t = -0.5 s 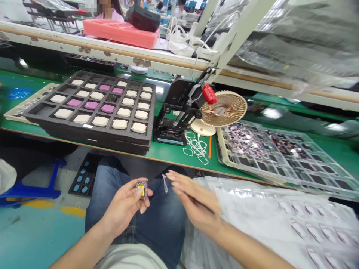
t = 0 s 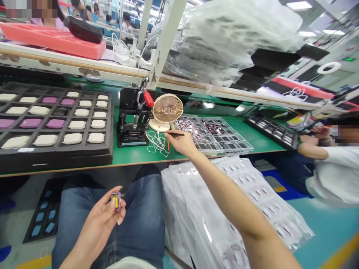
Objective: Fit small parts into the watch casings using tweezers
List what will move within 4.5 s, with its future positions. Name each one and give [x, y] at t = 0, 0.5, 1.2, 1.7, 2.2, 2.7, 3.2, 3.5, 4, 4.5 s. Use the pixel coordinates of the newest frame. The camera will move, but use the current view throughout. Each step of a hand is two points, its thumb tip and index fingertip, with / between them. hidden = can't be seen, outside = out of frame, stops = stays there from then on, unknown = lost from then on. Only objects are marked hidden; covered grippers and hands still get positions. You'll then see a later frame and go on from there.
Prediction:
purple watch casing: [116, 201] [115, 205] [123, 198] [127, 199] [129, 186] [127, 189] [125, 189] [126, 189] [129, 194] [135, 197]
black tweezers: [176, 134] [215, 121] [205, 125] [211, 127] [158, 182] [133, 208] [130, 211] [130, 213] [141, 191] [147, 202]
small silver-pink button part: hidden hidden hidden hidden [148, 188] [133, 189] [131, 189] [132, 190] hidden hidden
left hand: [117, 198]/[120, 186] [119, 204]/[121, 196] [122, 198]/[119, 184] [124, 194]/[126, 186] [126, 185]/[126, 179] [129, 191]/[124, 184] [128, 192]/[122, 185] [130, 192]/[123, 185] [128, 197]/[126, 185] [133, 199]/[132, 187]
right hand: [166, 134]/[165, 134] [204, 122]/[199, 124] [198, 130]/[201, 131] [205, 131]/[208, 132] [154, 179]/[150, 177] [139, 197]/[133, 196] [136, 199]/[131, 199] [137, 199]/[133, 200] [130, 205]/[132, 188] [137, 209]/[137, 198]

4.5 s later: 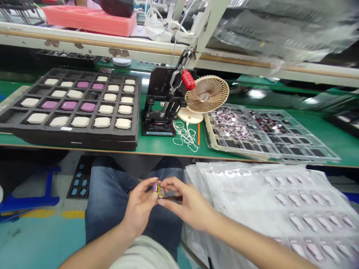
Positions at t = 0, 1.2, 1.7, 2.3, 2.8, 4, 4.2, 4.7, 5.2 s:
purple watch casing: [158, 189] [176, 206] [159, 204] [158, 201] [158, 201] [167, 173] [169, 140] [168, 143] [165, 159]
black tweezers: [171, 198] [227, 202] [185, 189] [186, 216] [177, 228] [191, 157] [205, 91] [177, 122] hidden
purple watch back cover: hidden [206, 191] [170, 200] [162, 202] [159, 201] [167, 173] [169, 140] [168, 143] [165, 159]
red-handled press lever: [188, 80] [188, 80] [188, 80] [188, 80] [188, 80] [188, 80] [186, 80] [183, 32] [183, 32]
left hand: [156, 191]/[155, 179] [173, 203]/[176, 192] [155, 203]/[162, 191] [157, 211]/[153, 191] [158, 211]/[153, 190] [159, 172]/[169, 166] [167, 140]/[171, 139] [164, 144]/[171, 141] [156, 160]/[167, 156]
right hand: [160, 202]/[160, 191] [217, 192]/[215, 192] [174, 200]/[173, 199] [164, 214]/[164, 209] [166, 214]/[161, 206] [181, 149]/[180, 160] [191, 92]/[190, 71] [183, 108]/[174, 110] [162, 124]/[156, 116]

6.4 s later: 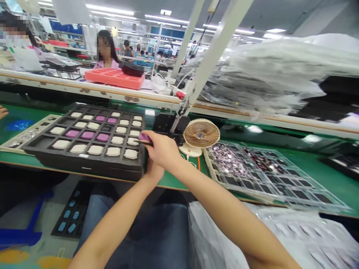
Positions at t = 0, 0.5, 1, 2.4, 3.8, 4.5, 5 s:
black tweezers: hidden hidden [184, 81] [199, 183] [181, 235] [180, 239] [178, 242]
red-handled press lever: [180, 95] [180, 95] [180, 95] [183, 126] stops
purple watch casing: [145, 137] [123, 114] [126, 116] stops
black watch casing: [107, 128] [107, 128] [107, 128] hidden [143, 215] [140, 211] [140, 216]
right hand: [147, 143]/[142, 134] [121, 118]/[124, 116] [178, 86]/[182, 90] [191, 176]/[187, 176] [157, 222]/[150, 217] [158, 221]/[149, 217] [156, 226]/[147, 222]

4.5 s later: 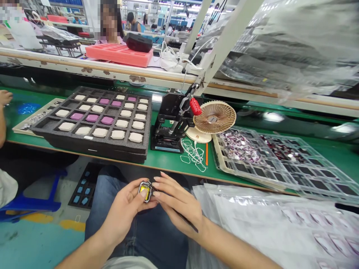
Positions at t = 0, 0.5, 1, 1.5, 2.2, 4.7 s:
black tweezers: [185, 218] [182, 221] [182, 224] [185, 220] [188, 219] [323, 158]
right hand: [163, 201]/[154, 197] [161, 205]/[152, 201] [163, 208]/[154, 201] [163, 205]/[156, 202] [163, 205]/[156, 203] [311, 161]/[320, 162]

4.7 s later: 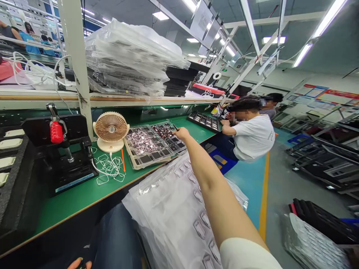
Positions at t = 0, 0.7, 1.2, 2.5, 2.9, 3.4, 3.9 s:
black tweezers: [175, 130] [170, 134] [165, 139] outside outside outside outside
small dark metal button part: hidden hidden [161, 145] outside outside outside hidden
right hand: [173, 134]/[176, 133] [171, 137]/[173, 136] [157, 142]/[160, 150] outside outside outside outside

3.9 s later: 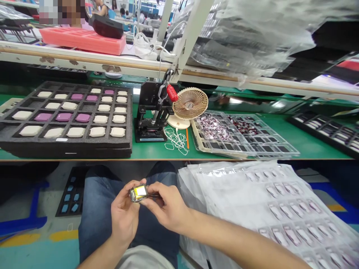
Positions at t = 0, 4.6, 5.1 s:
right hand: [142, 201]/[145, 195] outside outside

